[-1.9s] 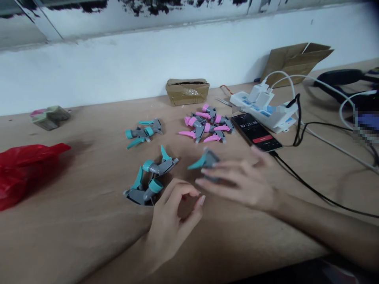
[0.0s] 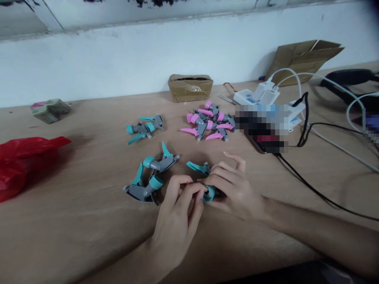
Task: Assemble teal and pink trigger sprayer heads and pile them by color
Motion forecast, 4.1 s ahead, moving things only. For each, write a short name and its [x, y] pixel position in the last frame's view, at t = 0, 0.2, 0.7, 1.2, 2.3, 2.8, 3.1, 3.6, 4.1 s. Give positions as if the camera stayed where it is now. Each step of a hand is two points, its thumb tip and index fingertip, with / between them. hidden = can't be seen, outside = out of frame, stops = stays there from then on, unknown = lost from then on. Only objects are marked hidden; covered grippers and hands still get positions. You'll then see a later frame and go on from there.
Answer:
teal and gray trigger sprayer head: [208, 185] [208, 184] [210, 179] [209, 183] [210, 186] [212, 174] [213, 185] [216, 183] [217, 185]
left hand: [196, 195]/[204, 191] [195, 193]/[205, 188] [202, 198]/[209, 183] [192, 189]/[203, 187] [195, 189]/[201, 195] [193, 196]/[207, 191] [203, 196]/[217, 192] [212, 209]/[215, 197] [212, 204]/[215, 198]
right hand: [203, 192]/[205, 190] [202, 192]/[203, 185] [204, 187]/[202, 179] [202, 189]/[203, 186] [202, 190]/[206, 187] [203, 184]/[202, 170] [201, 196]/[201, 183] [201, 198]/[204, 183] [201, 199]/[203, 185]

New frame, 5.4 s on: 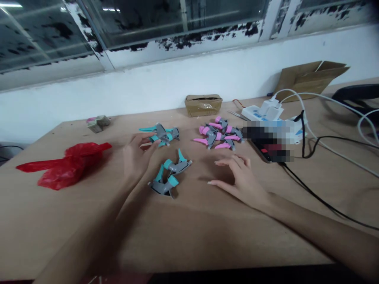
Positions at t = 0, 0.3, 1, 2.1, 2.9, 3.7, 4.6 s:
teal and gray trigger sprayer head: [159, 131] [162, 141] [173, 149] stops
teal and gray trigger sprayer head: [179, 166] [179, 166] [179, 164] [221, 179] [217, 188] [216, 182] [223, 174]
small white gasket disc: hidden hidden hidden [215, 177] [212, 188] [211, 182] [196, 164]
left hand: [159, 141]/[155, 135] [160, 149]/[157, 143] [175, 167]/[173, 164] [210, 183]/[214, 174] [210, 190]/[216, 183] [207, 188]/[212, 180] [192, 170]/[194, 172]
right hand: [213, 183]/[217, 166] [213, 182]/[217, 168] [212, 186]/[214, 174] [219, 185]/[211, 174] [218, 192]/[210, 184] [218, 185]/[207, 178] [221, 179]/[216, 169]

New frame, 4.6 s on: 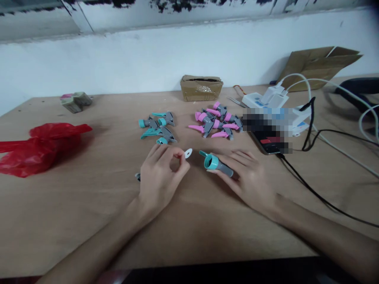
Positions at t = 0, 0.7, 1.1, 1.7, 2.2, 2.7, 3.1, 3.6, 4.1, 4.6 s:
teal and gray trigger sprayer head: [218, 165] [217, 171] [217, 171] [217, 175] [217, 173] [216, 174] [217, 174] [216, 174] [217, 172] [157, 129]
small white gasket disc: [188, 153] [209, 171] [209, 171] [208, 174] [208, 172] [209, 172] [210, 172] [210, 172] [211, 172] hidden
left hand: [183, 159]/[185, 162] [202, 175]/[201, 178] [203, 174]/[207, 173] [204, 178]/[208, 174] [203, 175]/[206, 173] [206, 178]/[212, 174] [205, 175]/[206, 173] [206, 178]/[206, 176] [217, 187]/[212, 166] [165, 138]/[157, 123]
right hand: [215, 171]/[210, 159] [213, 176]/[205, 163] [212, 177]/[204, 164] [214, 178]/[206, 168] [214, 177]/[207, 167] [213, 178]/[206, 170] [212, 178]/[207, 168] [212, 176]/[205, 168] [213, 177]/[211, 167] [209, 175]/[214, 153]

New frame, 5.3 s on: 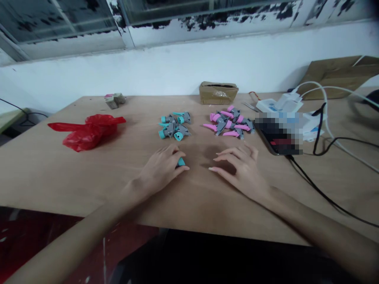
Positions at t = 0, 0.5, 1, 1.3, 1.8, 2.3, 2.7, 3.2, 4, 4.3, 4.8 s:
teal and gray trigger sprayer head: [178, 163] [222, 162] [222, 166] [220, 170] [220, 172] [218, 170] [217, 169] [217, 170] [218, 169] stops
small white gasket disc: hidden [222, 164] [219, 168] [217, 172] hidden hidden hidden hidden hidden hidden hidden
left hand: [188, 168]/[185, 158] [230, 175]/[216, 165] [219, 171]/[218, 162] [220, 173]/[215, 166] [222, 175]/[214, 168] [217, 170]/[212, 167] [217, 171]/[211, 165] [218, 174]/[211, 167] [216, 172]/[209, 168] [212, 171]/[213, 167] [215, 166]/[218, 166]
right hand: [214, 169]/[217, 162] [215, 171]/[215, 152] [217, 172]/[211, 156] [217, 176]/[209, 166] [214, 178]/[211, 170] [211, 173]/[211, 169] [211, 173]/[210, 165] [214, 175]/[208, 163] [211, 173]/[206, 158] [215, 172]/[208, 159] [213, 170]/[211, 158]

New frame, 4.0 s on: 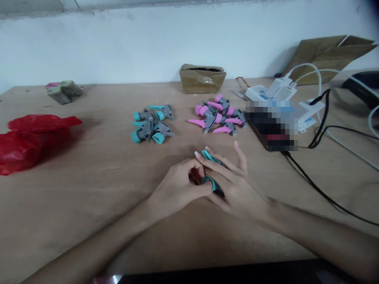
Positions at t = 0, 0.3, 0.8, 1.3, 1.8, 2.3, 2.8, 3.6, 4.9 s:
teal and gray trigger sprayer head: [212, 181] [213, 180] [215, 179] [215, 180] [214, 178] [214, 179] [215, 180] [222, 170] [222, 179]
small white gasket disc: hidden hidden hidden hidden hidden hidden hidden [212, 166] [217, 180]
left hand: [211, 186]/[202, 182] [205, 185]/[206, 180] [208, 178]/[212, 177] [211, 182]/[209, 180] [207, 182]/[211, 182] [206, 183]/[209, 186] [205, 181]/[208, 183] [204, 165]/[207, 171] [211, 183]/[215, 181]
right hand: [204, 188]/[197, 168] [208, 185]/[199, 168] [206, 184]/[202, 167] [206, 185]/[201, 169] [209, 183]/[201, 167] [209, 183]/[201, 166] [210, 183]/[202, 169] [209, 185]/[210, 167] [209, 191]/[209, 178]

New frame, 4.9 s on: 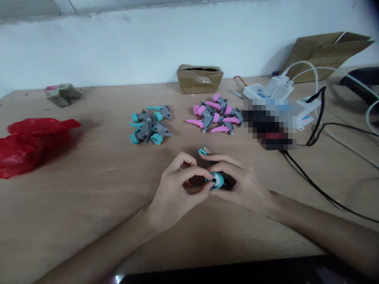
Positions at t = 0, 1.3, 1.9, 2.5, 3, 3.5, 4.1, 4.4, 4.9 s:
teal and gray trigger sprayer head: [220, 178] [217, 179] [216, 179] [213, 179] [141, 126] [138, 124] stops
pink and gray trigger sprayer head: [204, 121] [204, 121] [204, 121] [204, 121] [204, 121] [204, 121] [200, 122] [216, 163] [224, 178]
small white gasket disc: [214, 180] [211, 180] hidden hidden hidden [133, 129] stops
left hand: [209, 183]/[212, 180] [207, 182]/[210, 180] [207, 183]/[209, 183] [215, 181]/[212, 172] [141, 125]/[138, 125] [199, 114]/[188, 108] [203, 108]/[200, 112] [217, 154]/[209, 152] [211, 173]/[213, 173]
right hand: [207, 190]/[206, 178] [204, 188]/[202, 176] [202, 194]/[201, 177] [203, 189]/[200, 159] [207, 173]/[209, 154] [206, 171]/[208, 157] [209, 166]/[211, 151] [207, 183]/[215, 144] [210, 183]/[202, 162]

